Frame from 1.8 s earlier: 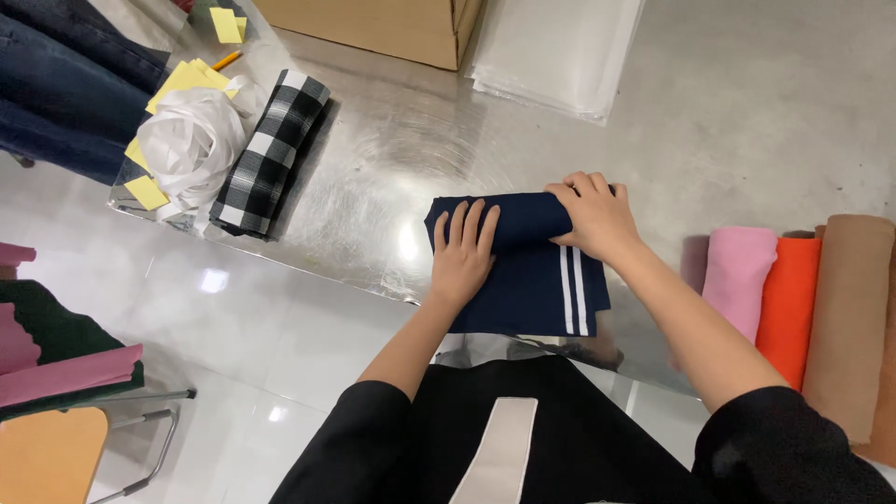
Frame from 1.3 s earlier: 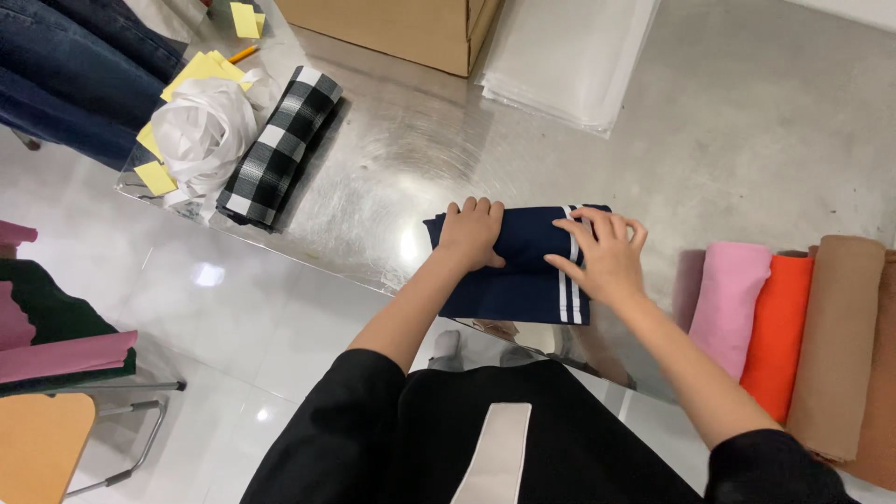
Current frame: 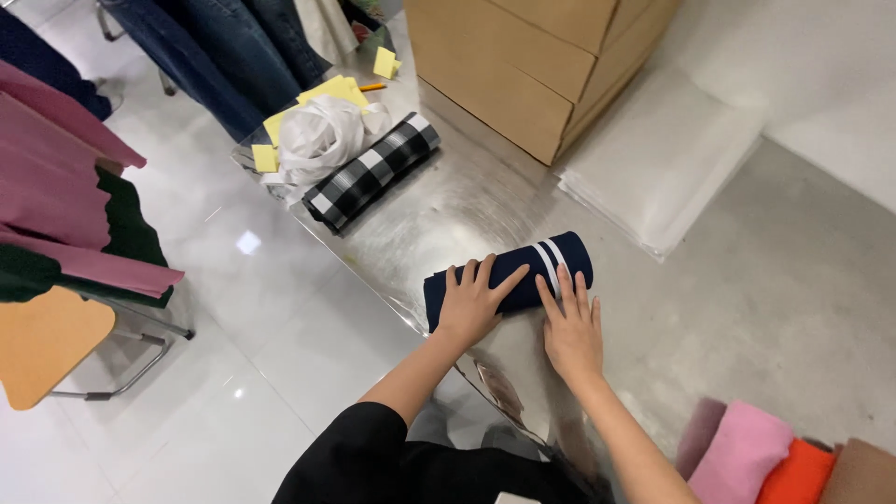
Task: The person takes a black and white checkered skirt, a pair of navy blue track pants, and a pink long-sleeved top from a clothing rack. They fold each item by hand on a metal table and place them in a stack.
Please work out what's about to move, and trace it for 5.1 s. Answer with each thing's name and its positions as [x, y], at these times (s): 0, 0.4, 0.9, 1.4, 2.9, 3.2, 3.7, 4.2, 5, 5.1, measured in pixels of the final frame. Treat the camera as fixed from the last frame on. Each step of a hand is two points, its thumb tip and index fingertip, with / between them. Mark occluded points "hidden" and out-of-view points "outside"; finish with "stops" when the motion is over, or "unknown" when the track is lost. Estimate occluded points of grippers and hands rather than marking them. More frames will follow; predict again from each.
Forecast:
navy track pants with white stripes: [510, 280] [438, 215] [417, 192] [409, 194] [399, 192] stops
pink long-sleeved top: [53, 189] [53, 189] [53, 189] [53, 189] [110, 168] [133, 187] [154, 209] [169, 220] [184, 228] [185, 236]
left hand: [497, 311]/[527, 261] [410, 255]/[418, 208] [385, 237]/[392, 196] [371, 253]/[367, 209] outside outside outside outside outside outside
right hand: [553, 316]/[536, 278] [481, 246]/[456, 203] [453, 215]/[430, 175] [409, 202]/[411, 173] outside outside outside outside outside outside

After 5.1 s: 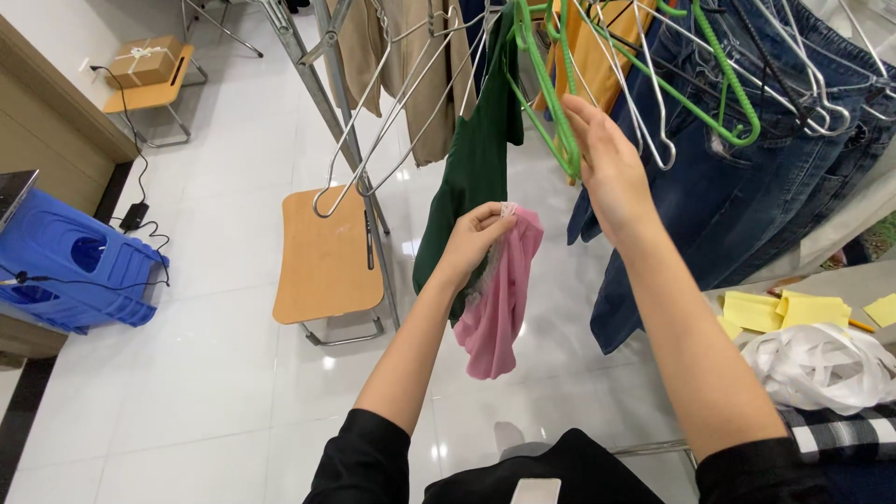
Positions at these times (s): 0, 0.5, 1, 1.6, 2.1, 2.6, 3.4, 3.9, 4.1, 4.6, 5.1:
pink long-sleeved top: [501, 291] [516, 357] [607, 478] outside outside outside outside outside outside outside outside
green plastic hanger: [546, 87] [486, 160] hidden hidden hidden hidden hidden hidden hidden hidden hidden
left hand: [516, 218]/[515, 220] [535, 296]/[532, 291] [540, 412]/[568, 386] outside outside outside outside outside outside outside outside
right hand: [595, 115]/[566, 102] [517, 310]/[542, 281] [631, 442]/[622, 442] outside outside outside outside outside outside outside outside

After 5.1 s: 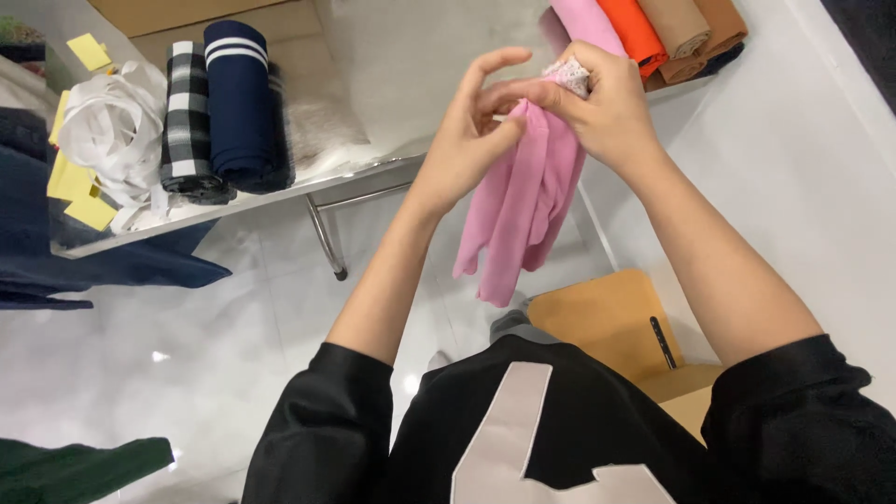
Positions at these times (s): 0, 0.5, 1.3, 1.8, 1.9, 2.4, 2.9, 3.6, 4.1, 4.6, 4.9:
pink long-sleeved top: [521, 196] [560, 142] [529, 133] [530, 128] [538, 127] [622, 86] [669, 116] outside outside outside outside
left hand: [524, 118]/[532, 70] [554, 98]/[554, 83] [516, 88]/[513, 71] [481, 161]/[487, 151] [476, 170]/[482, 162] [502, 201]/[502, 201] [460, 188]/[460, 181] outside outside outside outside
right hand: [522, 86]/[567, 94] [556, 62]/[596, 67] [543, 69]/[536, 53] [552, 42]/[536, 45] [571, 30]/[551, 31] outside outside outside outside outside outside

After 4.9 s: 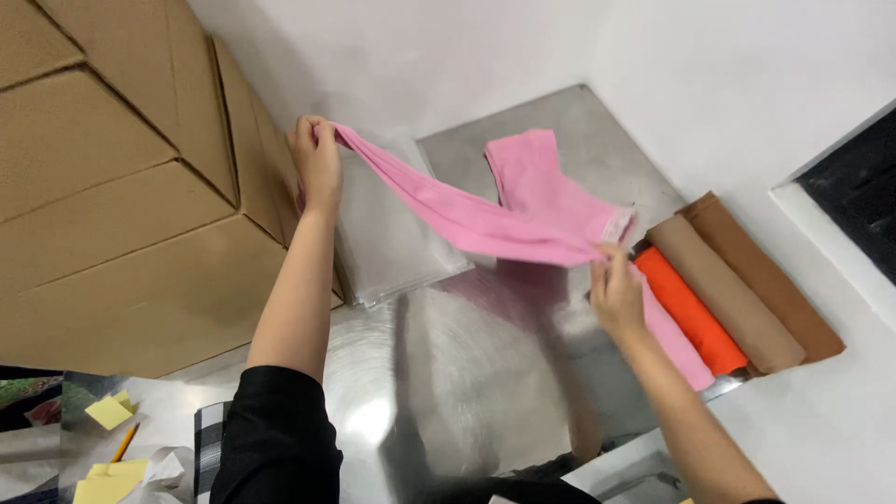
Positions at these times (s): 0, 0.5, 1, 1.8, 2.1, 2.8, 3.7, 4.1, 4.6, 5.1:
pink long-sleeved top: [532, 217] [533, 315] [559, 355] [544, 354] [547, 352] [543, 347] [529, 358] [537, 351] [556, 343] [544, 321]
left hand: [333, 131]/[332, 135] [365, 242]/[364, 246] [340, 411]/[334, 406] [320, 396]/[320, 391] [310, 371]/[305, 364] [322, 382]/[319, 371] [270, 350]/[264, 357] [381, 335]/[358, 316] [511, 327]/[494, 323] [590, 369]/[582, 341]
right hand: [597, 257]/[600, 248] [559, 417]/[563, 411] [610, 449]/[615, 441] [518, 432]/[512, 419] [492, 434]/[499, 401] [498, 429]/[505, 423] [471, 425]/[458, 397] [568, 361]/[569, 337] [582, 382]/[589, 346] [483, 263]/[476, 236]

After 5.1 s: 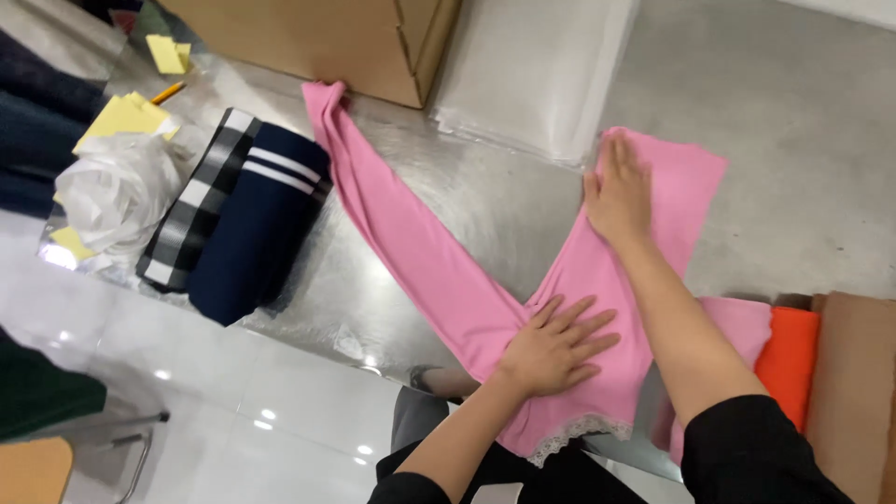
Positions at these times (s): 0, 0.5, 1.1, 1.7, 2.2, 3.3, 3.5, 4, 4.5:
pink long-sleeved top: [595, 287] [588, 291] [556, 314] [540, 327] [526, 350] [597, 307] [595, 303] [603, 286] [557, 266]
left hand: [599, 368]/[617, 338] [345, 125]/[326, 108] [311, 73]/[309, 84] outside/[266, 15] outside/[371, 6] [801, 95]/[810, 69] [678, 172]/[682, 141] [542, 328]/[510, 322] [466, 284]/[458, 279]
right hand: [587, 178]/[606, 142] [512, 237]/[529, 202] [466, 373]/[471, 347] [480, 409]/[479, 367] [483, 423]/[489, 394] [527, 444]/[527, 439] [548, 437]/[579, 430] [549, 371]/[595, 373] [490, 347]/[523, 329]

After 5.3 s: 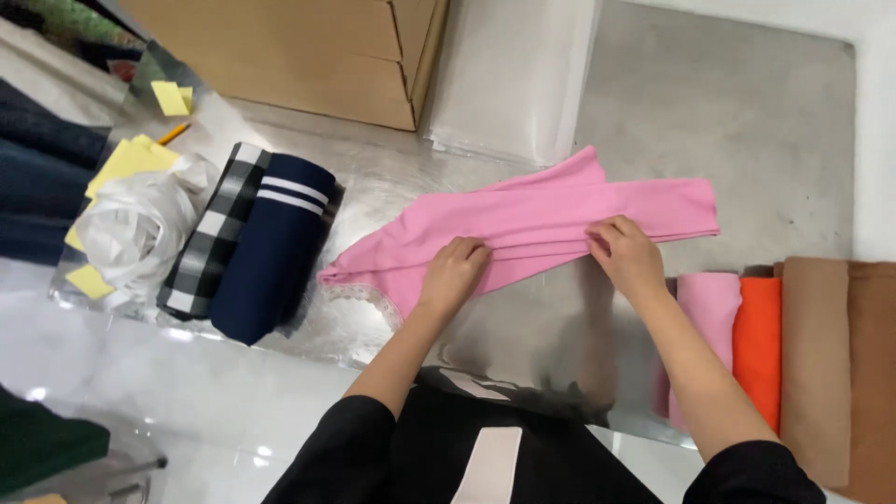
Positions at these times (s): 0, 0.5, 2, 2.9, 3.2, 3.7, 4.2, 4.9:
pink long-sleeved top: [511, 231] [516, 227] [524, 243] [509, 237] [506, 239] [509, 252] [504, 253] [533, 263]
left hand: [482, 260]/[486, 255] [483, 249]/[483, 251] [619, 272]/[624, 237] [421, 303]/[418, 292] [435, 323]/[420, 300] [420, 321]/[415, 324] [437, 267]/[431, 237] [416, 258]/[415, 249]
right hand: [591, 243]/[593, 234] [604, 238]/[608, 236] [740, 190]/[747, 201] [445, 287]/[441, 262] [594, 228]/[597, 226] [581, 260]/[591, 260] [587, 227]/[597, 202] [589, 254]/[588, 238]

